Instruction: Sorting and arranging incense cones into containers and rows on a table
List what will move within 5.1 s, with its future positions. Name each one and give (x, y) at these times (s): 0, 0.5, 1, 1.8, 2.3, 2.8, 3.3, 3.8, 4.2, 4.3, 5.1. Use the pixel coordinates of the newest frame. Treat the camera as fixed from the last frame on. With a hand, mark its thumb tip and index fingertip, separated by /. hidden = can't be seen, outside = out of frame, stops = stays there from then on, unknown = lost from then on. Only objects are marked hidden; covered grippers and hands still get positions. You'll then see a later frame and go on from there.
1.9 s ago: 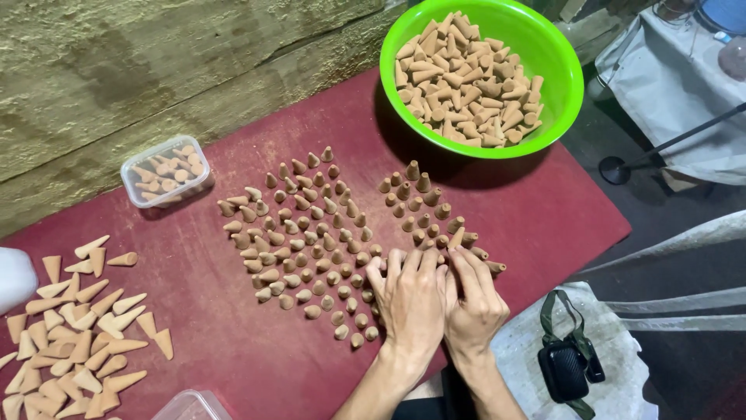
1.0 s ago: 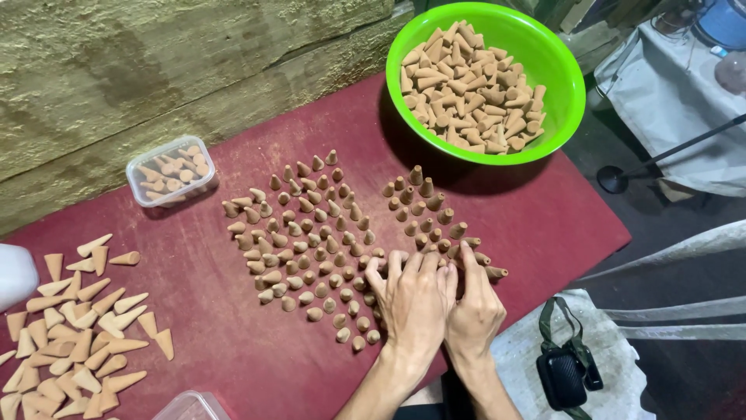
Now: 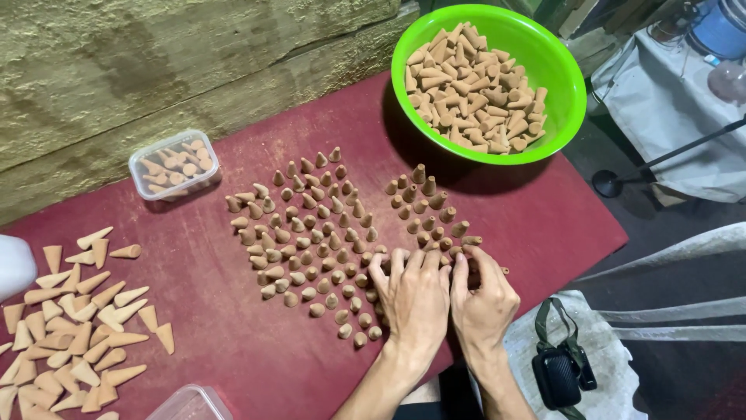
left hand: (448, 265)/(441, 258) (449, 267)/(440, 258) (446, 271)/(438, 255) (416, 340)/(404, 318) (362, 381)/(349, 373) outside outside (121, 391)/(95, 358) (105, 365)/(93, 350) (110, 366)/(100, 358) (112, 382)/(101, 369)
right hand: (463, 256)/(465, 248) (464, 258)/(470, 241) (470, 260)/(478, 251) (434, 268)/(450, 258) (433, 263)/(446, 254) (421, 291)/(439, 279) (184, 382)/(190, 356) (130, 355)/(128, 332) (148, 339)/(144, 329) (144, 332)/(145, 322) (69, 407)/(62, 387)

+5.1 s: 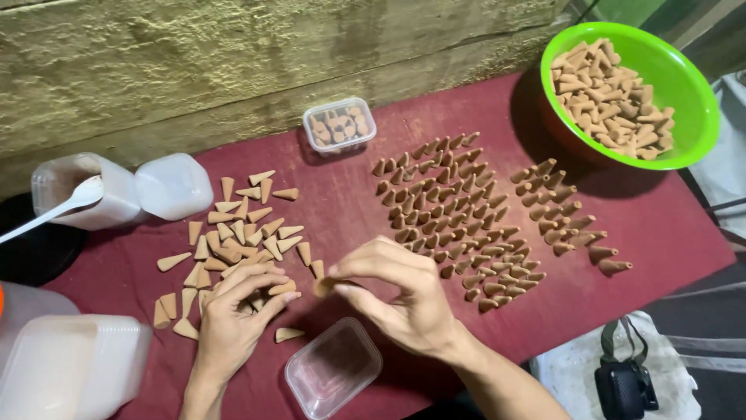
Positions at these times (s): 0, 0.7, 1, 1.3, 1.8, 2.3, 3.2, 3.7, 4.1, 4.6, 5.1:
brown incense cone: (323, 286) (437, 284) (440, 274) (440, 273) (437, 272) (435, 271) (427, 273) hidden hidden hidden hidden
tan incense cone: (282, 288) (363, 275) (411, 267) (411, 263) (410, 261) (408, 262) (405, 263) hidden hidden hidden hidden
left hand: (294, 295)/(287, 282) (368, 290)/(369, 274) (416, 276)/(416, 263) (417, 275)/(416, 257) (413, 273)/(414, 257) (411, 272)/(410, 261) (332, 294)/(322, 270) (252, 321)/(244, 295) (245, 315)/(259, 299) (245, 316)/(248, 297) (251, 282)/(235, 256)
right hand: (340, 288)/(335, 271) (436, 288)/(445, 271) (442, 277)/(451, 270) (441, 276)/(451, 272) (438, 275)/(445, 271) (435, 273)/(441, 268) (427, 274)/(444, 270) (343, 289)/(345, 274) (272, 302)/(268, 286) (268, 324)/(256, 291) (266, 318)/(268, 303)

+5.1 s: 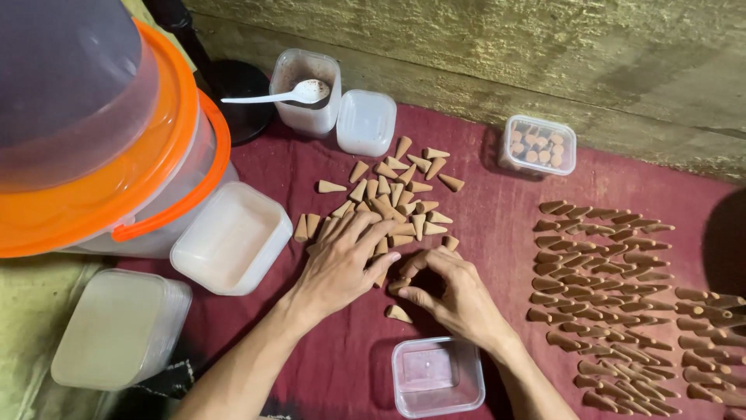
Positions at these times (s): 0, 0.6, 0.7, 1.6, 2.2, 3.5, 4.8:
tan incense cone: (399, 285) (409, 290) (409, 290) (413, 299) (422, 296) (438, 268) (442, 271)
left hand: (396, 253)/(396, 221) (396, 255)/(398, 231) (398, 256)/(397, 236) (397, 241)/(402, 230) (416, 279)/(417, 258) (405, 281)/(408, 272) (404, 269)/(408, 262)
right hand: (398, 295)/(403, 281) (411, 298)/(415, 287) (411, 297)/(415, 286) (417, 304)/(423, 293) (427, 305)/(431, 292) (436, 273)/(439, 251) (432, 282)/(433, 264)

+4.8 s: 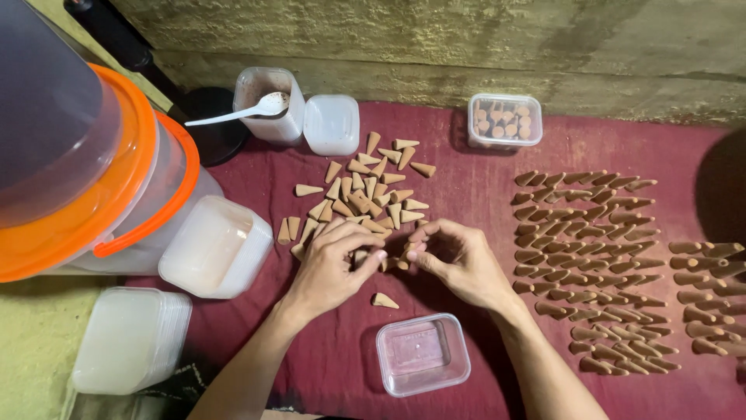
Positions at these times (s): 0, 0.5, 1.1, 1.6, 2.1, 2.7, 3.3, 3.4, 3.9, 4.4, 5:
tan incense cone: (413, 251) (411, 249) (414, 246) (424, 254) (547, 299) (587, 355) (578, 347) (578, 346) (577, 337) stops
tan incense cone: hidden hidden hidden hidden (487, 379) (533, 311) (529, 307) (531, 307) (530, 307) (529, 308) (545, 314)
left hand: (380, 254)/(383, 248) (386, 170)/(376, 170) (382, 170)/(374, 167) (354, 273)/(352, 257) (477, 380)/(474, 363) (529, 323)/(534, 309) (528, 316)/(530, 303) (528, 315)/(531, 301) (531, 315)/(530, 298) (535, 318)/(525, 299) (537, 344)/(532, 321)
right hand: (405, 263)/(404, 246) (403, 261)/(400, 245) (404, 259)/(403, 244) (412, 253)/(414, 247) (544, 299)/(551, 284) (580, 361)/(592, 354) (578, 355)/(589, 349) (579, 355)/(589, 349) (575, 345)/(586, 338) (571, 341)/(583, 336) (571, 347)/(592, 342)

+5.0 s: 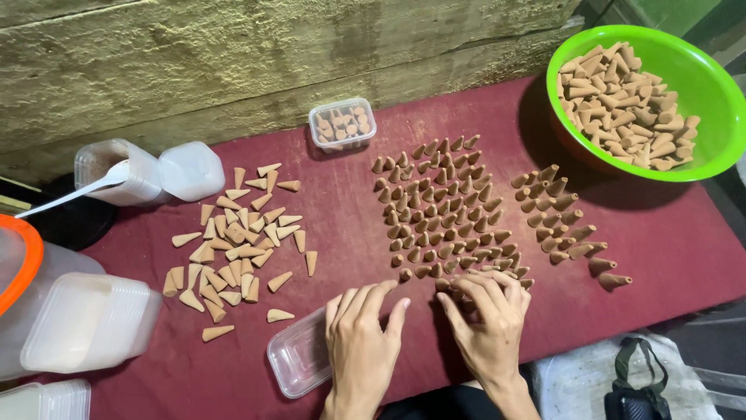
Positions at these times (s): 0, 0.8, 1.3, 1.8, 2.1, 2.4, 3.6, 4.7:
left hand: (406, 302)/(397, 284) (281, 318)/(269, 313) (266, 250)/(258, 233) (287, 245)/(278, 227) (280, 243)/(273, 224) (276, 243)/(278, 231) (280, 242)/(278, 232) (280, 217)/(274, 207)
right hand: (440, 295)/(454, 285) (354, 306)/(358, 294) (299, 245)/(299, 232) (299, 239)/(301, 227) (295, 235)/(298, 225) (295, 228)/(300, 220) (286, 245)/(283, 240) (299, 227)/(297, 214)

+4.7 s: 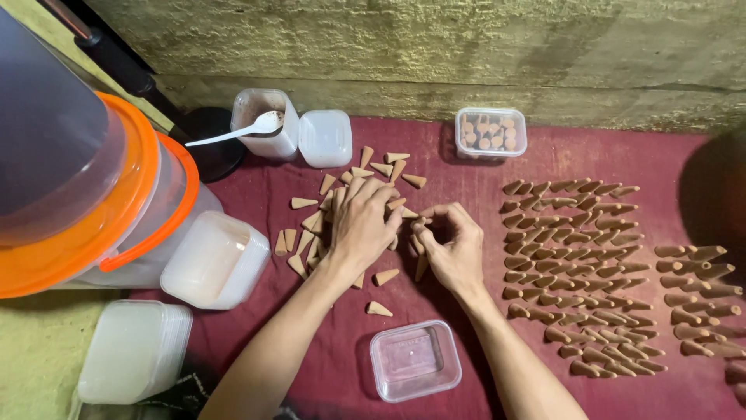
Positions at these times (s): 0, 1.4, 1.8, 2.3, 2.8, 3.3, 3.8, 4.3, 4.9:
tan incense cone: (422, 222) (475, 268) (623, 390) (559, 359) (540, 337) stops
tan incense cone: hidden (395, 369) outside (531, 355) (521, 336) (520, 334) (517, 332) (521, 332) (527, 337)
left hand: (398, 210)/(394, 198) (400, 387)/(398, 367) outside/(509, 418) (530, 360)/(533, 347) (525, 344)/(523, 329) (522, 342)/(520, 324) (518, 345)/(515, 321) (522, 339)/(520, 325) (531, 363)/(524, 336)
right hand: (419, 228)/(421, 215) (485, 273)/(464, 244) (619, 400)/(642, 392) (560, 369)/(565, 361) (540, 341)/(551, 334) (540, 343)/(548, 334) (539, 350)/(549, 336) (543, 351)/(553, 343) (538, 357)/(551, 347)

